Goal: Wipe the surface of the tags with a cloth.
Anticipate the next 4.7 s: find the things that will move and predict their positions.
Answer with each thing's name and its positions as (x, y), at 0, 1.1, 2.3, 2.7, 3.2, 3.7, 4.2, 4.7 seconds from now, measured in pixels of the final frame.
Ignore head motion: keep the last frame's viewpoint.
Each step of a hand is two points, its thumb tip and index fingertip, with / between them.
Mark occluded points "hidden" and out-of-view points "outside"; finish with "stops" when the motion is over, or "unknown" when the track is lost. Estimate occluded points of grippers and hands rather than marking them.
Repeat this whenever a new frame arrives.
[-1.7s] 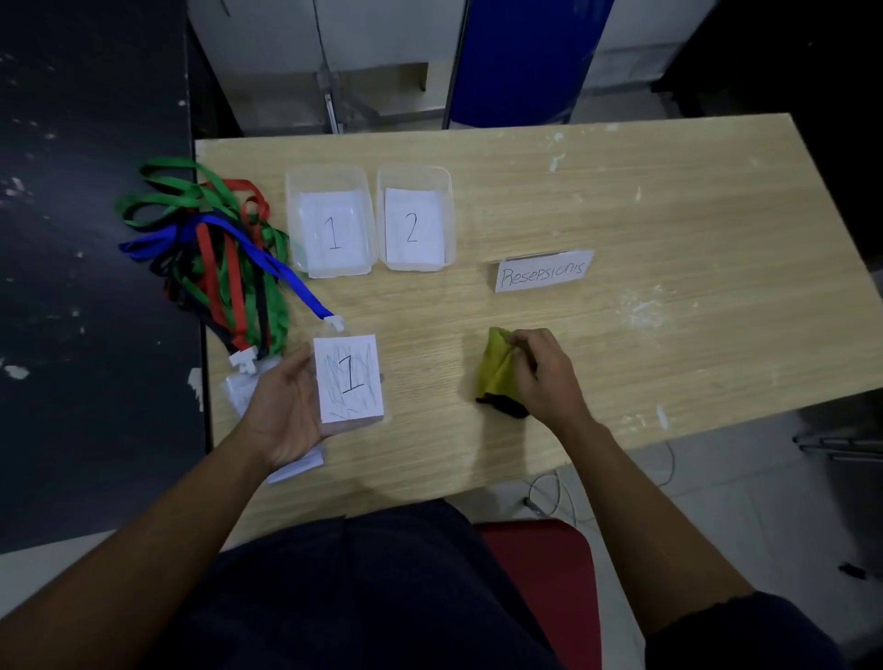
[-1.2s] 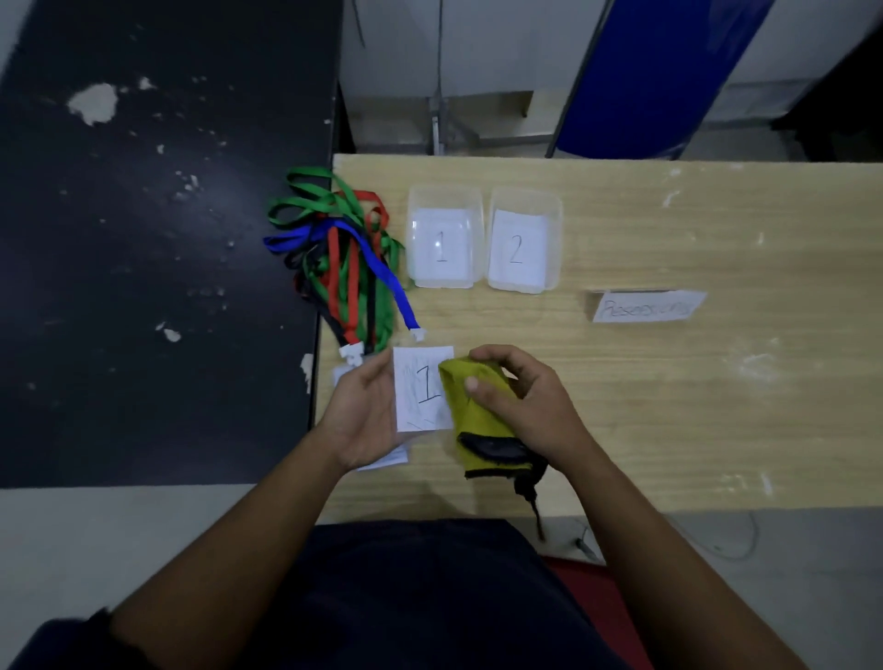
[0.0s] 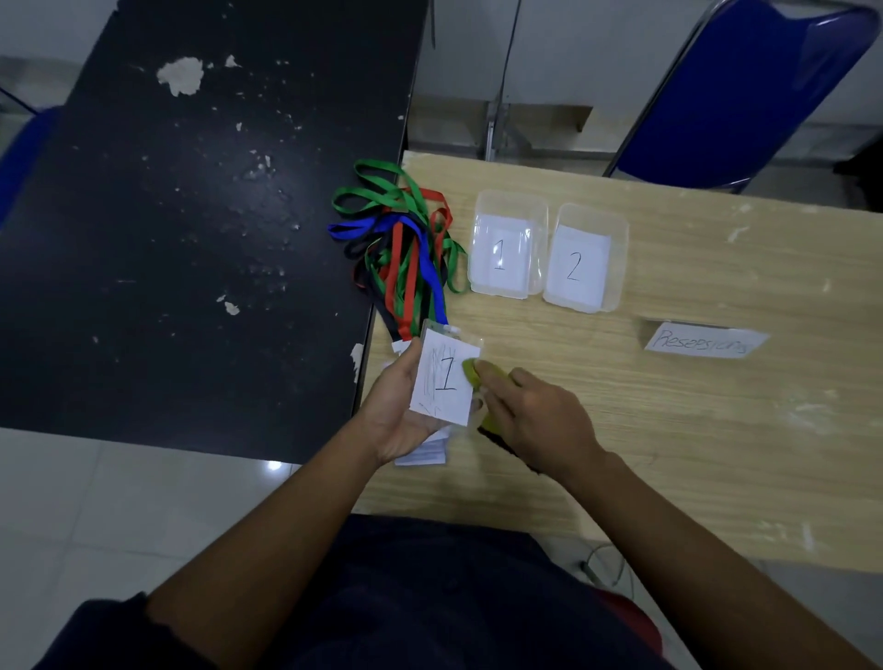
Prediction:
yellow cloth with black trim: (483, 401) (477, 399) (446, 438) (449, 428) (452, 410) (430, 404) (424, 421) (477, 370)
number 1 tag with blue lanyard: (446, 376) (446, 389) (430, 366) (437, 373) (429, 388) (434, 370) stops
left hand: (429, 334)/(470, 349) (429, 339)/(469, 357) (403, 322)/(457, 339) (414, 329)/(462, 345) (427, 343)/(468, 351) (421, 332)/(465, 346) (417, 328)/(461, 344) (412, 327)/(453, 338)
right hand: (488, 393)/(480, 358) (477, 390)/(476, 363) (439, 419)/(423, 388) (443, 402)/(432, 384) (447, 360)/(434, 339) (421, 386)/(407, 356) (413, 411)/(396, 377) (470, 348)/(464, 320)

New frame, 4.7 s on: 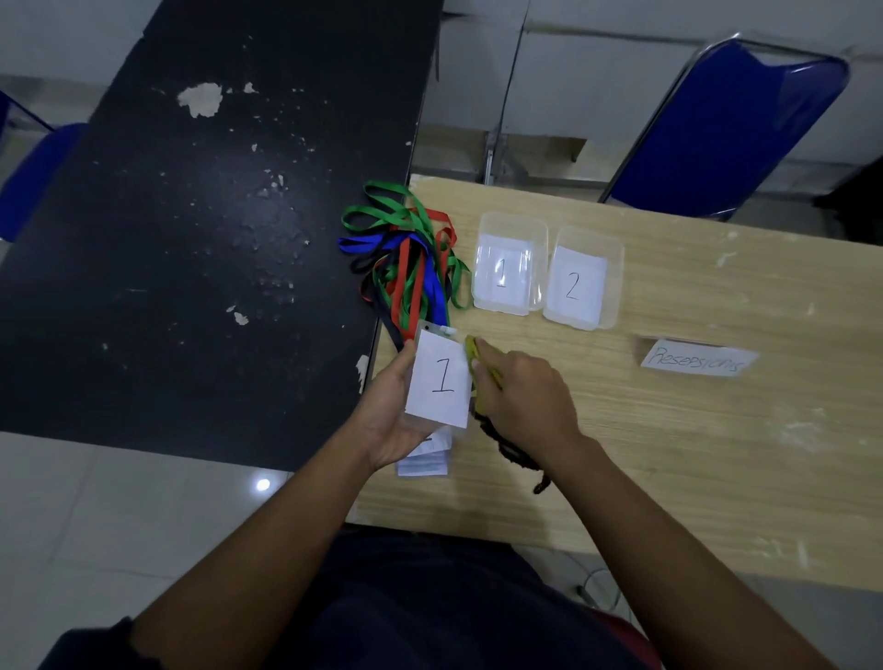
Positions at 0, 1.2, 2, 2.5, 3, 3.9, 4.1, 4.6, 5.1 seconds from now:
yellow cloth with black trim: (483, 380) (499, 418) (448, 416) (455, 413) (430, 432) (437, 413) (436, 417) (450, 428) (444, 438)
number 1 tag with blue lanyard: (440, 378) (440, 370) (433, 368) (422, 381) (435, 381) (427, 404) (429, 405) (439, 400) (438, 396)
left hand: (422, 337)/(460, 349) (412, 332)/(447, 342) (410, 335)/(455, 345) (373, 335)/(448, 339) (393, 333)/(462, 346) (420, 354)/(467, 373) (421, 355)/(472, 376) (418, 353)/(472, 372) (411, 347)/(467, 370)
right hand: (477, 358)/(471, 332) (501, 358)/(486, 348) (433, 413)/(431, 374) (460, 421)/(457, 371) (435, 454)/(423, 411) (430, 385)/(421, 348) (428, 393)/(419, 352) (443, 417)/(435, 379) (440, 430)/(428, 390)

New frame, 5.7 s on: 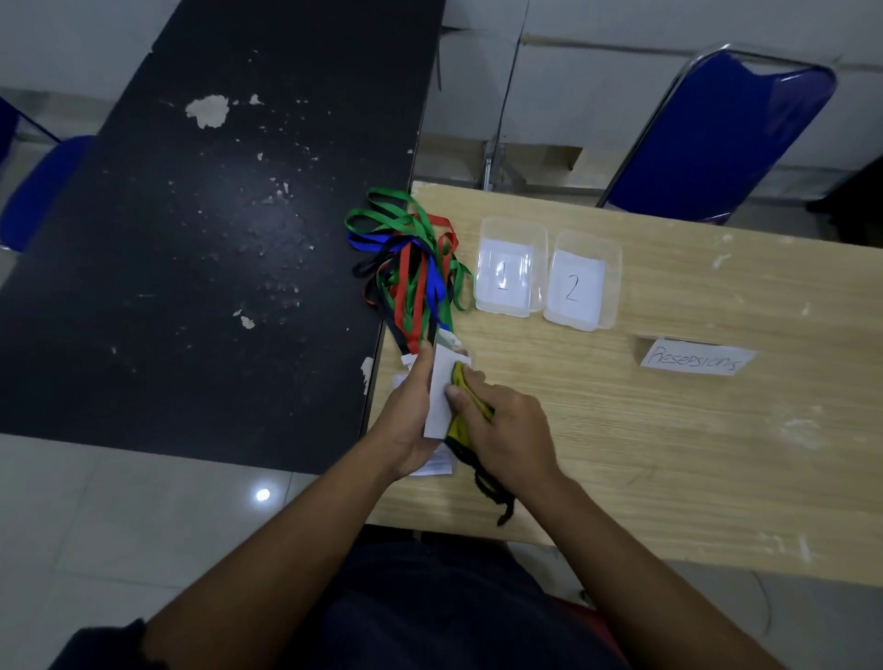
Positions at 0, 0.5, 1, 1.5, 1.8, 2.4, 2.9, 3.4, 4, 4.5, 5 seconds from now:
yellow cloth with black trim: (464, 417) (460, 379) (466, 384) (437, 374) (432, 382) (467, 355) (458, 383) (461, 382) (477, 399) (507, 404) (483, 382)
number 1 tag with blue lanyard: (443, 391) (443, 378) (438, 378) (446, 370) (448, 367) (451, 384) (457, 371) (454, 391) (452, 396) (449, 401) (460, 407)
left hand: (431, 344)/(474, 358) (431, 333)/(474, 348) (424, 329)/(474, 348) (423, 327)/(476, 353) (426, 327)/(478, 359) (445, 337)/(486, 347) (455, 338)/(490, 359) (455, 353)/(493, 369) (465, 356)/(484, 369) (452, 374)/(476, 369) (458, 341)/(502, 368)
right hand: (452, 388)/(452, 363) (447, 393)/(449, 347) (458, 400)/(469, 362) (446, 407)/(445, 370) (436, 409)/(434, 380) (471, 375)/(468, 355) (452, 396)/(452, 381) (462, 389)/(464, 377) (468, 385)/(468, 374) (500, 367)/(496, 357) (480, 368)/(476, 357)

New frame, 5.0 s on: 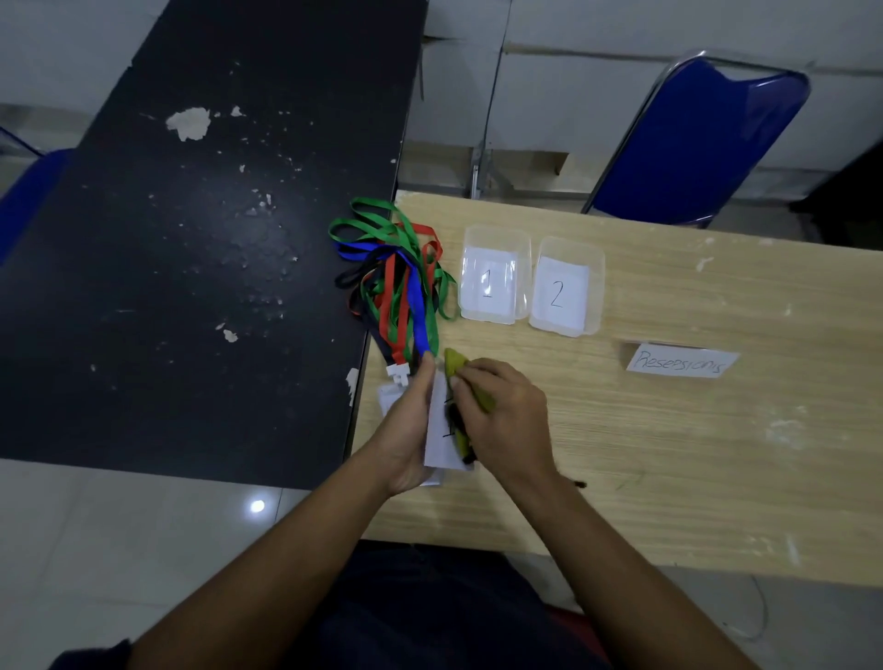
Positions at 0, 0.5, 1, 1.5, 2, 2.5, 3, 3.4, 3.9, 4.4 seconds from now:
yellow cloth with black trim: (462, 394) (447, 397) (451, 397) (502, 420) (596, 416) (620, 409) (622, 442) stops
number 1 tag with blue lanyard: (441, 419) (437, 415) (446, 400) (459, 412) (472, 434) (466, 435) (462, 421) (386, 395) (227, 374) (177, 373)
left hand: (438, 352)/(484, 379) (419, 342)/(481, 371) (423, 338)/(490, 374) (427, 341)/(492, 376) (458, 366)/(504, 397) (451, 367)/(492, 394) (446, 354)/(478, 381) (364, 325)/(396, 348) (182, 308)/(213, 327) (149, 340)/(169, 352)
right hand: (461, 380)/(457, 368) (446, 396)/(440, 391) (448, 404)/(444, 395) (508, 433)/(505, 426) (599, 427)/(596, 419) (603, 427)/(614, 412) (525, 395)/(526, 351) (397, 365)/(385, 340) (351, 274)/(347, 263) (210, 208)/(196, 193)

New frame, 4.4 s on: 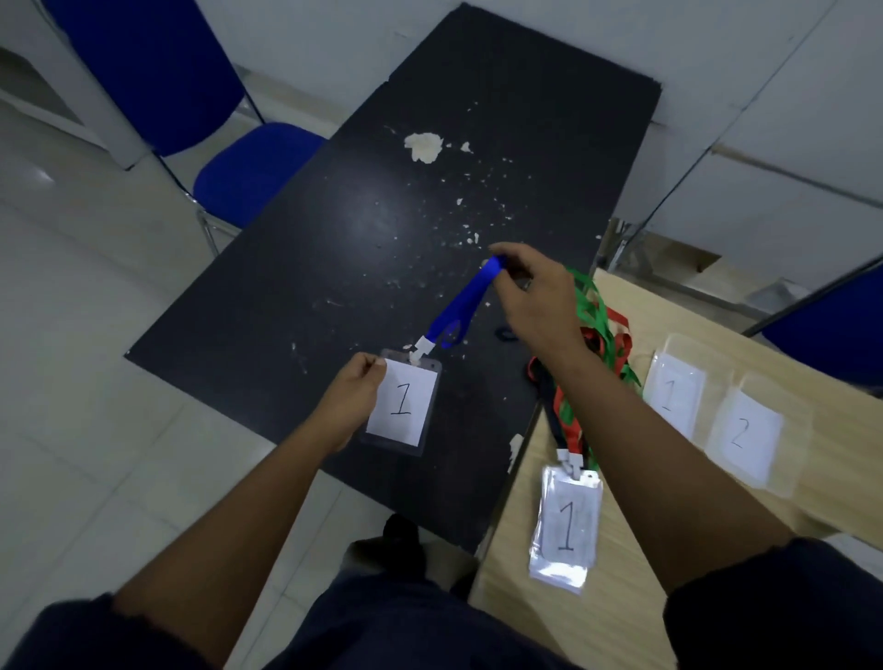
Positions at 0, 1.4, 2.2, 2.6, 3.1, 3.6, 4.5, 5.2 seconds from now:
yellow cloth with black trim: (800, 638) (800, 638) (800, 638) (800, 638) (800, 638) (800, 638) (784, 609) (786, 604)
number 1 tag with blue lanyard: (402, 401) (369, 404) stops
number 1 tag with red lanyard: (568, 522) (568, 522) (562, 520) (559, 524) (575, 525) (608, 539) (670, 580) (657, 563)
left hand: (380, 357)/(388, 371) (423, 408)/(425, 400) (542, 502)/(554, 500) (543, 502)/(542, 484) (549, 486)/(555, 488) (609, 473)/(651, 520) (687, 514)/(725, 565) (669, 508)/(702, 537)
right hand: (499, 269)/(491, 251) (527, 418)/(520, 401) (601, 510)/(599, 502) (595, 510)/(597, 517) (621, 517)/(622, 523) (670, 532)/(669, 540) (766, 622)/(801, 601) (772, 601)/(780, 568)

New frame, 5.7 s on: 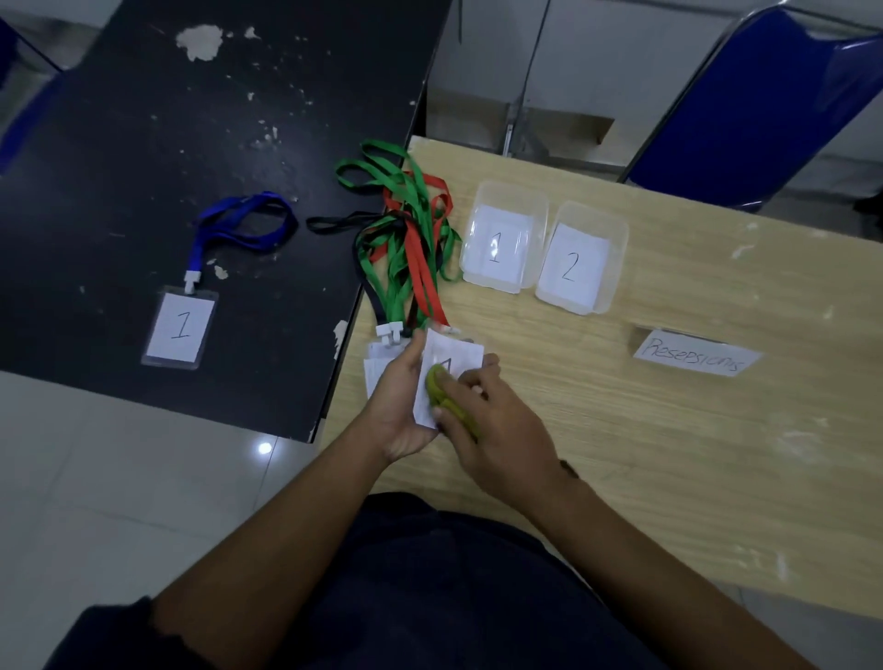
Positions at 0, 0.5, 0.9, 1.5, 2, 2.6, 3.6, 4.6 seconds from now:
yellow cloth with black trim: (447, 397) (423, 408) (414, 412) (440, 352) (432, 367) (439, 406) (441, 368) (441, 356)
number 1 tag with red lanyard: (447, 373) (441, 368) (439, 370) (438, 403) (440, 369) (438, 363) (446, 349) (438, 360)
left hand: (427, 329)/(478, 352) (414, 328)/(466, 347) (414, 333)/(462, 345) (430, 344)/(472, 348) (434, 336)/(477, 344) (405, 315)/(464, 332) (417, 315)/(476, 335) (425, 317)/(481, 335)
right hand: (440, 410)/(436, 368) (422, 423)/(410, 384) (416, 430)/(402, 392) (444, 354)/(440, 329) (428, 375)/(421, 345) (443, 423)/(437, 391) (435, 383)/(433, 353) (436, 366)/(434, 338)

